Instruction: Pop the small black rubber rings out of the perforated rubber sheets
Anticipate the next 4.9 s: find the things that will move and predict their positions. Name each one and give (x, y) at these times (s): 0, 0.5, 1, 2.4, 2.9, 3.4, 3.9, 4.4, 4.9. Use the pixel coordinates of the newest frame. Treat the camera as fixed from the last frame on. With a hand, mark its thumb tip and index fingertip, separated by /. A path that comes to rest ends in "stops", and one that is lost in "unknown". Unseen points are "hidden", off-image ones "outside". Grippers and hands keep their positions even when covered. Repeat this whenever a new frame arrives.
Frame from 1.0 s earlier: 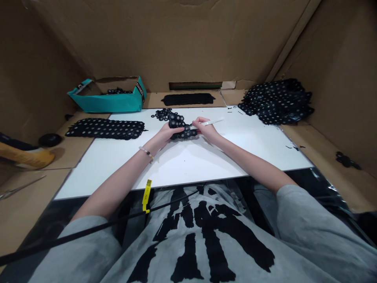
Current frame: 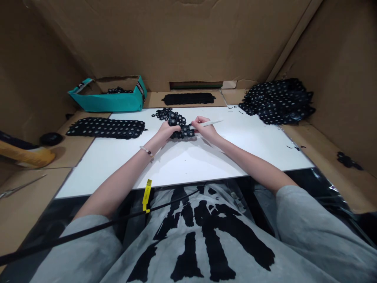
left hand: (181, 130)/(180, 125) (182, 129)/(179, 124) (187, 131)/(185, 125) (187, 133)/(185, 125) (186, 131)/(183, 124) (185, 126)/(181, 121) (177, 123)/(176, 120) (183, 131)/(182, 124) (184, 130)/(180, 119)
right hand: (189, 121)/(195, 127) (190, 120)/(196, 126) (189, 122)/(194, 127) (189, 124)/(195, 129) (191, 120)/(198, 125) (192, 117)/(198, 123) (194, 112)/(200, 119) (189, 119)/(195, 125) (188, 120)/(196, 126)

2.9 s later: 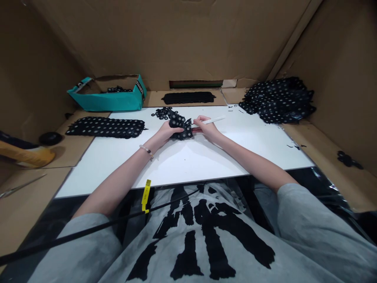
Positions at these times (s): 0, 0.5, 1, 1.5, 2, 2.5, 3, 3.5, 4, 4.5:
black perforated rubber sheet: (181, 128) (180, 126) (178, 124) (178, 127) (179, 124) (179, 124) (178, 126) (177, 124) (176, 127) (174, 124)
white pen-like tool: (209, 121) (210, 121) (211, 119) (208, 123) (208, 123) (206, 125) (200, 128) (206, 122) (208, 120) (211, 117)
left hand: (186, 130)/(183, 123) (185, 125)/(180, 120) (177, 122)/(176, 119) (183, 130)/(181, 123) (184, 129)/(179, 118) (183, 130)/(178, 112) (183, 133)/(181, 112) (182, 129)/(177, 113) (179, 118)/(177, 114) (192, 124)/(191, 127)
right hand: (190, 119)/(197, 124) (191, 116)/(198, 121) (194, 111)/(200, 118) (189, 118)/(194, 124) (188, 119)/(195, 125) (187, 122)/(195, 126) (187, 126)/(192, 130) (188, 119)/(194, 124) (191, 116)/(197, 121) (192, 112)/(200, 118)

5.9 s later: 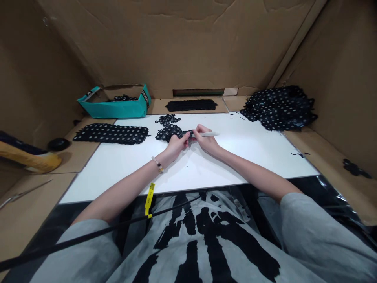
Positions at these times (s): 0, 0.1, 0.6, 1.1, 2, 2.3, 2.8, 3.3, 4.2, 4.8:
white pen-like tool: (206, 134) (207, 134) (211, 130) (212, 129) (211, 130) (211, 129) (208, 132) (216, 123) (209, 132) (207, 132)
right hand: (192, 132)/(197, 137) (193, 130)/(198, 135) (196, 126)/(200, 129) (195, 127)/(201, 132) (195, 125)/(198, 129) (195, 127)/(198, 132) (194, 130)/(198, 135) (199, 124)/(204, 128) (193, 131)/(196, 135) (194, 130)/(198, 136)

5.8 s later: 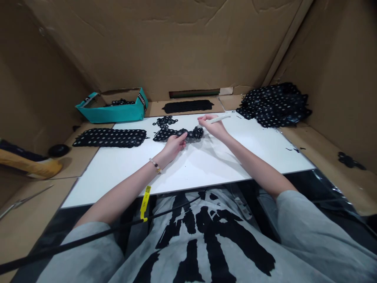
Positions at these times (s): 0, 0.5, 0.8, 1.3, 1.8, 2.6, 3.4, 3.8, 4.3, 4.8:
white pen-like tool: (215, 120) (207, 129) (203, 134) (210, 126) (208, 128) (208, 129) (205, 132) (204, 133) (208, 129) (207, 129)
right hand: (200, 121)/(202, 125) (192, 127)/(195, 132) (191, 131)/(195, 136) (196, 126)/(198, 131) (194, 128)/(196, 133) (194, 128)/(196, 134) (192, 130)/(196, 136) (192, 130)/(196, 135) (194, 129)/(198, 134) (192, 129)/(195, 134)

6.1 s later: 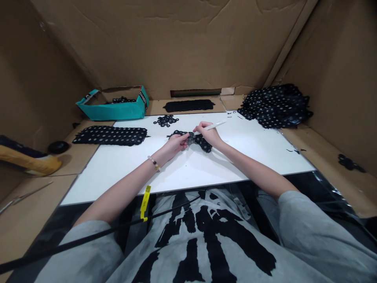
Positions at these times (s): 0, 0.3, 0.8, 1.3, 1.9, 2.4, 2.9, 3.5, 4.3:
white pen-like tool: (210, 127) (209, 127) (204, 132) (214, 124) (204, 133) (205, 132) (212, 124) (207, 130) (210, 125)

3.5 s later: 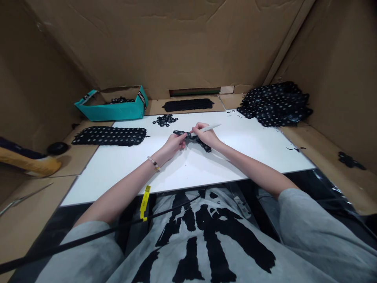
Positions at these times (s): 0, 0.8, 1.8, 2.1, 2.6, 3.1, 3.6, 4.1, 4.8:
white pen-like tool: (207, 129) (210, 125) (208, 129) (208, 128) (205, 132) (211, 125) (209, 127) (204, 133) (218, 119)
left hand: (188, 134)/(187, 138) (189, 133)/(184, 137) (190, 133)/(185, 139) (189, 134)/(185, 139) (191, 135)/(186, 140) (191, 134)/(185, 138) (190, 134)/(185, 139) (191, 137)/(183, 142) (176, 119)/(174, 122)
right hand: (192, 128)/(196, 133) (197, 128)/(199, 133) (193, 127)/(197, 133) (194, 127)/(198, 133) (193, 130)/(196, 135) (195, 125)/(198, 131) (193, 125)/(197, 133) (192, 130)/(195, 136) (209, 123)/(208, 119)

